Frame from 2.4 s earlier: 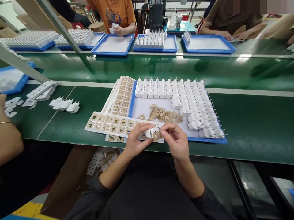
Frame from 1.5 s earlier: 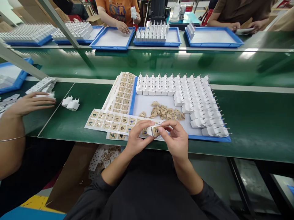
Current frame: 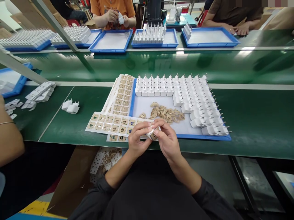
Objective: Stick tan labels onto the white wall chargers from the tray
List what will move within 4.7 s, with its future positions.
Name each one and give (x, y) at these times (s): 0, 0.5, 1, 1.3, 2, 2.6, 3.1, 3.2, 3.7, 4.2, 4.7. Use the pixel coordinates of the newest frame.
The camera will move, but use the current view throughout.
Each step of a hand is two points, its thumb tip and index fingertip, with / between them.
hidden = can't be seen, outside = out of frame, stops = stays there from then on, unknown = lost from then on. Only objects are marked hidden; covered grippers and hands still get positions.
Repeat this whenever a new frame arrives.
white wall charger: (153, 133) (153, 133) (150, 130) (151, 133) (150, 132) (107, 112) (77, 108) stops
tan label: hidden hidden hidden hidden hidden hidden hidden hidden (148, 135) (148, 135) (156, 129)
left hand: (154, 134)/(152, 130) (154, 135)/(151, 130) (154, 136)/(147, 127) (153, 136)/(149, 129) (152, 136)/(149, 128) (111, 116)/(103, 108) (83, 107)/(77, 108) (89, 107)/(85, 107) (145, 137)/(147, 129) (145, 132)/(148, 126) (144, 131)/(147, 124)
right hand: (154, 130)/(153, 129) (156, 128)/(153, 129) (151, 136)/(150, 125) (153, 131)/(151, 128) (155, 131)/(154, 131) (173, 113)/(172, 110) (164, 118)/(162, 117) (158, 122)/(156, 120) (154, 136)/(151, 132) (153, 132)/(150, 131) (157, 130)/(155, 131)

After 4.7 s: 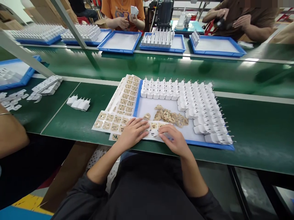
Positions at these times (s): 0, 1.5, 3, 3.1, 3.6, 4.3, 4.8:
white wall charger: (182, 106) (165, 123) (156, 130) stops
tan label: (160, 133) (177, 128) (157, 132) stops
left hand: (147, 133)/(150, 127) (167, 128)/(164, 119) (155, 137)/(159, 125) stops
right hand: (161, 133)/(159, 135) (177, 131)/(176, 131) (163, 129)/(164, 129) (163, 129)/(163, 129) (162, 129)/(162, 129) (162, 129)/(162, 129) (159, 129)/(161, 128)

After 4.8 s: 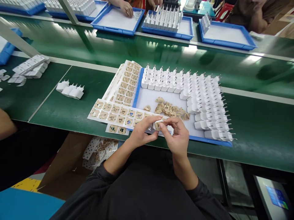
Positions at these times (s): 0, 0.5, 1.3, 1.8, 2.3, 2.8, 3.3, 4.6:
white wall charger: (158, 125) (158, 125) (158, 124) (158, 125) (158, 125) (157, 125) (157, 125) (85, 95)
left hand: (156, 130)/(163, 119) (157, 130)/(162, 119) (156, 129)/(159, 119) (158, 130)/(160, 121) (157, 130)/(159, 121) (157, 130)/(157, 121) (157, 131)/(159, 122) (104, 100)/(104, 97)
right hand: (161, 124)/(163, 123) (161, 123)/(162, 123) (160, 125)/(160, 118) (162, 121)/(159, 120) (162, 124)/(159, 119) (162, 124)/(159, 119) (163, 124)/(160, 123) (165, 116)/(162, 115)

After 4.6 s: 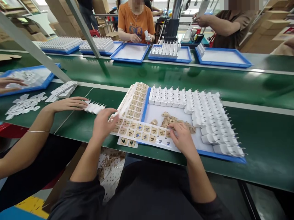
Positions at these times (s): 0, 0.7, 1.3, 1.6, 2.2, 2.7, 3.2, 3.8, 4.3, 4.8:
white wall charger: (207, 139) (207, 139) (207, 139) (207, 139) (190, 133) (166, 137) stops
sheet of tan labels: (144, 133) (143, 142) (143, 134) stops
tan label: hidden (172, 150) (187, 148) (189, 169) (193, 155) (179, 145) (172, 139) (170, 139) (168, 139) (168, 139)
left hand: (118, 115)/(118, 113) (166, 151)/(167, 141) (163, 136)/(167, 132) (198, 137)/(212, 139) (193, 137)/(193, 128) (170, 144)/(166, 135) (169, 144)/(168, 133) stops
right hand: (172, 130)/(168, 129) (173, 146)/(171, 145) (186, 150)/(185, 150) (193, 168)/(193, 169) (199, 156)/(197, 156) (181, 144)/(179, 144) (177, 136)/(177, 136) (176, 136)/(176, 136) (171, 136)/(174, 135) (169, 136)/(172, 134)

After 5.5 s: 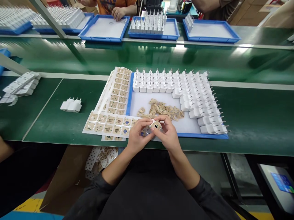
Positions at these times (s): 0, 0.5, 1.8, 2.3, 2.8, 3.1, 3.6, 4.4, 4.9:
white wall charger: (155, 125) (155, 127) (152, 121) (83, 104) (77, 106) (81, 107) stops
white wall charger: (176, 94) (176, 94) (176, 94) (176, 94) (176, 94) (176, 94) (176, 94) (181, 100) (184, 103)
sheet of tan labels: (121, 125) (121, 125) (121, 125) (121, 125) (121, 125) (121, 125) (131, 129) (133, 121) (133, 121)
tan label: hidden hidden hidden (155, 125) (155, 125) (155, 125) (160, 127) (168, 131) (175, 126)
left hand: (155, 131)/(153, 124) (157, 134)/(153, 126) (152, 127)/(147, 117) (85, 111)/(78, 103) (85, 109)/(79, 103) (148, 122)/(150, 116) (157, 122)/(160, 117) (184, 111)/(188, 101) (183, 110)/(189, 105)
right hand: (152, 126)/(154, 121) (156, 122)/(155, 122) (159, 125)/(156, 119) (158, 125)/(155, 121) (162, 123)/(158, 119) (164, 125)/(159, 121) (159, 124)/(156, 124) (174, 129)/(174, 131) (176, 129)/(175, 129)

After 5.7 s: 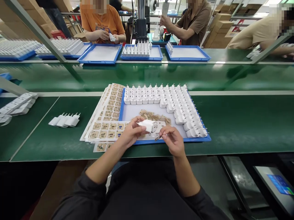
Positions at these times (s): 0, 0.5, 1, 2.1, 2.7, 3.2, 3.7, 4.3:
white wall charger: (147, 126) (146, 134) (145, 134) (145, 134) (145, 132) stops
tan label: (158, 137) (150, 136) (148, 134) (147, 134) (146, 133) (145, 133) (145, 136) (143, 133)
left hand: (148, 127)/(144, 120) (147, 139)/(146, 129) (147, 138)/(144, 130) (147, 138)/(144, 130) (145, 136)/(142, 130) (145, 137)/(141, 132) (145, 137)/(141, 134) (144, 138)/(139, 131)
right hand: (163, 134)/(162, 135) (153, 131)/(154, 131) (152, 129)/(152, 129) (149, 129)/(151, 129) (143, 133)/(146, 124) (142, 132)/(143, 128) (146, 131)/(144, 129) (145, 131)/(144, 126)

